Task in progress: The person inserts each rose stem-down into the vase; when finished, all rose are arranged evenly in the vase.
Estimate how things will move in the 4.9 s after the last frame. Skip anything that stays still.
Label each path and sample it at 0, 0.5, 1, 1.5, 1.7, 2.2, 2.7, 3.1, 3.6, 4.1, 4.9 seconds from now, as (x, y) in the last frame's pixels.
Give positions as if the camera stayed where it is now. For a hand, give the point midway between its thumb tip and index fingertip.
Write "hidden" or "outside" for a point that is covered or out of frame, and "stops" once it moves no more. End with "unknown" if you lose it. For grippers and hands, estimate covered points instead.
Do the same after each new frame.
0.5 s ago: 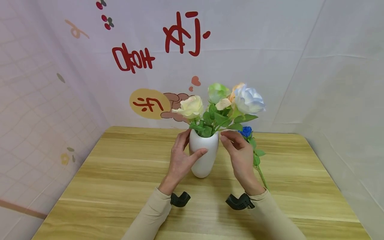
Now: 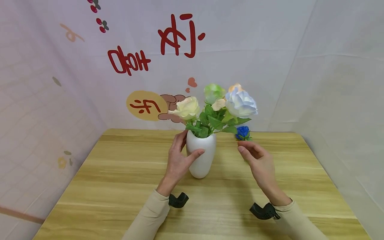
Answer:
dark blue rose: (244, 137) (244, 137) (244, 137) (244, 137) (244, 137) (253, 157) (256, 150) (261, 142) (271, 131) (279, 120) (295, 107)
right hand: (240, 146) (259, 154) (264, 160) (260, 165) (259, 166) (257, 168) (260, 163) (264, 156) (272, 146) (279, 138) (286, 124)

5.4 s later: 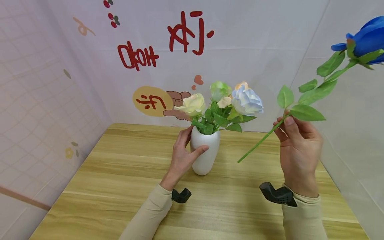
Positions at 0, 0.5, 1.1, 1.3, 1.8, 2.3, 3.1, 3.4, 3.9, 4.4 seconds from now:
dark blue rose: (309, 97) (310, 93) (306, 91) (301, 91) (290, 94) (271, 99) (256, 101) (271, 88) (246, 95) (241, 101)
right hand: (287, 115) (281, 110) (272, 104) (266, 105) (255, 110) (243, 115) (236, 114) (247, 103) (228, 114) (223, 121)

